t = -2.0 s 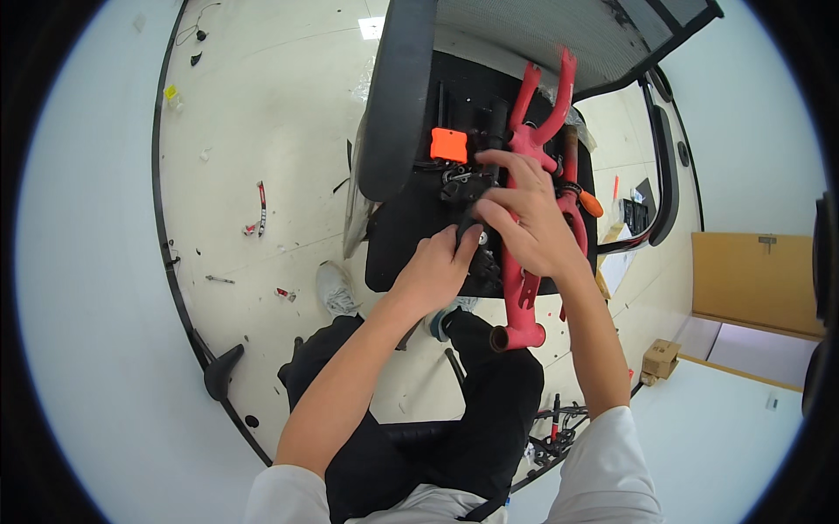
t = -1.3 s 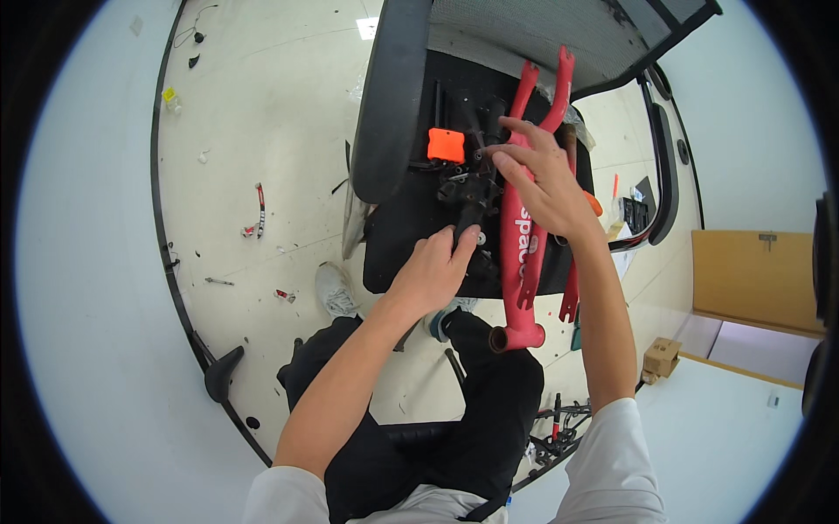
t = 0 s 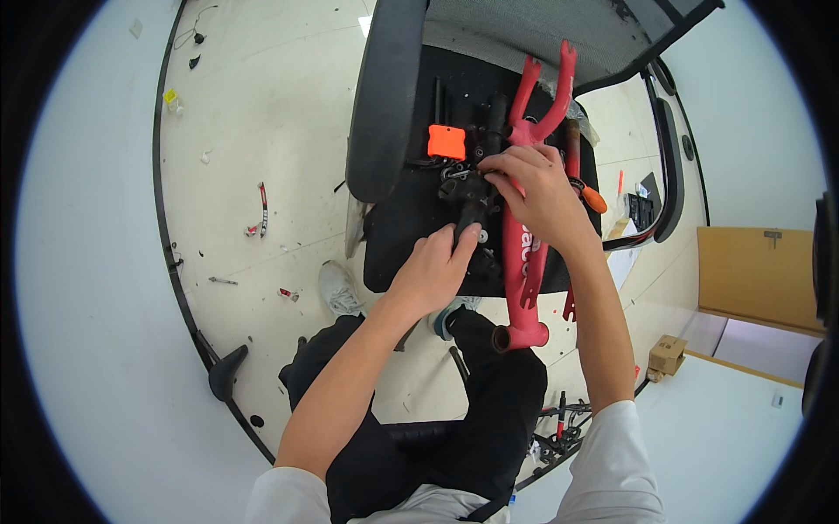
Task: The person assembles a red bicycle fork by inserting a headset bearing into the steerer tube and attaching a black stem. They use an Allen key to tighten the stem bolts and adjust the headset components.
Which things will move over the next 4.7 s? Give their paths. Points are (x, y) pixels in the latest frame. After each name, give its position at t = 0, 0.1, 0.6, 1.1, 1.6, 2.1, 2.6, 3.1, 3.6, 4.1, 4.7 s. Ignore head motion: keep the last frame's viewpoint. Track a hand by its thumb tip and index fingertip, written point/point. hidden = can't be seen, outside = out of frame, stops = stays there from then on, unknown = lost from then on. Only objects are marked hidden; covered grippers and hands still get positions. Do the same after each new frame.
black Allen key: (488, 170) (489, 171) (518, 156) (571, 208) (541, 194) (537, 188) (533, 180) (536, 175) (541, 187) (549, 185) (535, 184)
left hand: (473, 225)/(455, 251) (477, 226)/(460, 256) (474, 224)/(454, 254) (468, 227)/(452, 261) (468, 217)/(462, 236) stops
right hand: (495, 178)/(492, 166) (497, 179)/(493, 167) (520, 158)/(513, 150) (599, 198)/(568, 202) (566, 183)/(539, 190) (518, 190)/(525, 183) (514, 186)/(516, 175) (510, 188)/(510, 178) (510, 189)/(510, 182) (516, 188)/(516, 174) (506, 188)/(512, 183)

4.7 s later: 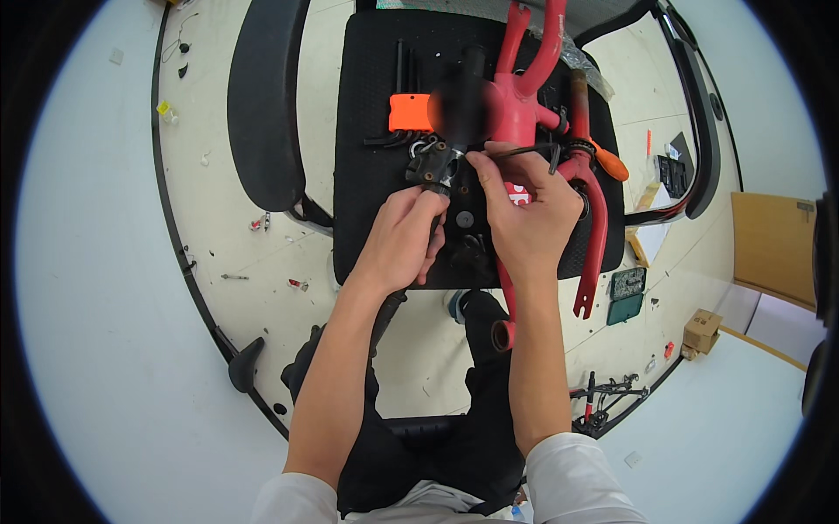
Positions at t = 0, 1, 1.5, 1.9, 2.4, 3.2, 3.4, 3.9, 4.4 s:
black Allen key: (522, 151) (512, 151) (534, 156) (527, 150) (530, 162) (539, 150) (538, 151) (533, 146) (531, 159)
right hand: (483, 160)/(491, 152) (486, 162)/(485, 147) (485, 162)/(495, 151) (481, 160)/(490, 123) (483, 164)/(487, 155) (492, 150)/(504, 151) (490, 159)/(500, 156) stops

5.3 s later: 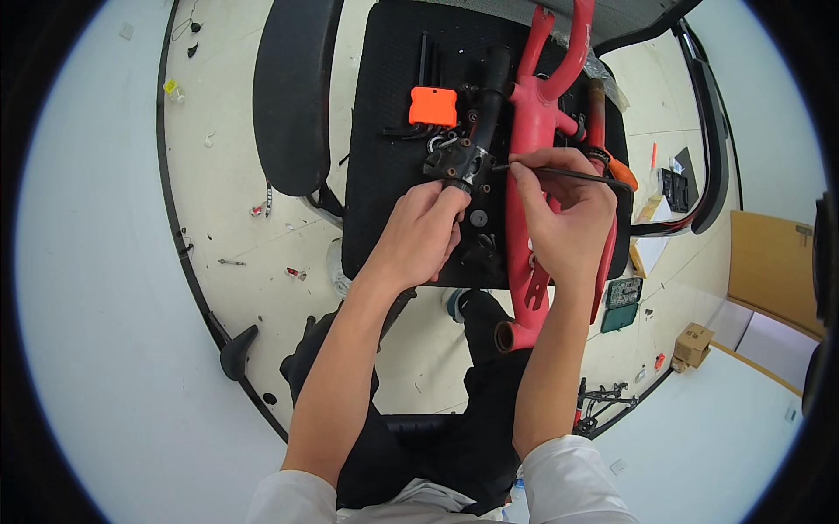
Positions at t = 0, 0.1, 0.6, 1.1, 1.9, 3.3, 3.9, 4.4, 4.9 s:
black Allen key: (569, 173) (570, 176) (543, 179) (563, 174) (542, 184) (544, 180) (546, 165) (522, 164) (504, 160)
right hand: (521, 168)/(524, 164) (521, 175)/(526, 173) (505, 184)/(514, 182) (516, 172)/(514, 171) (499, 187)/(502, 179) (503, 189)/(509, 185) (497, 166)/(496, 161) (472, 172)/(478, 169) (464, 172)/(465, 160)

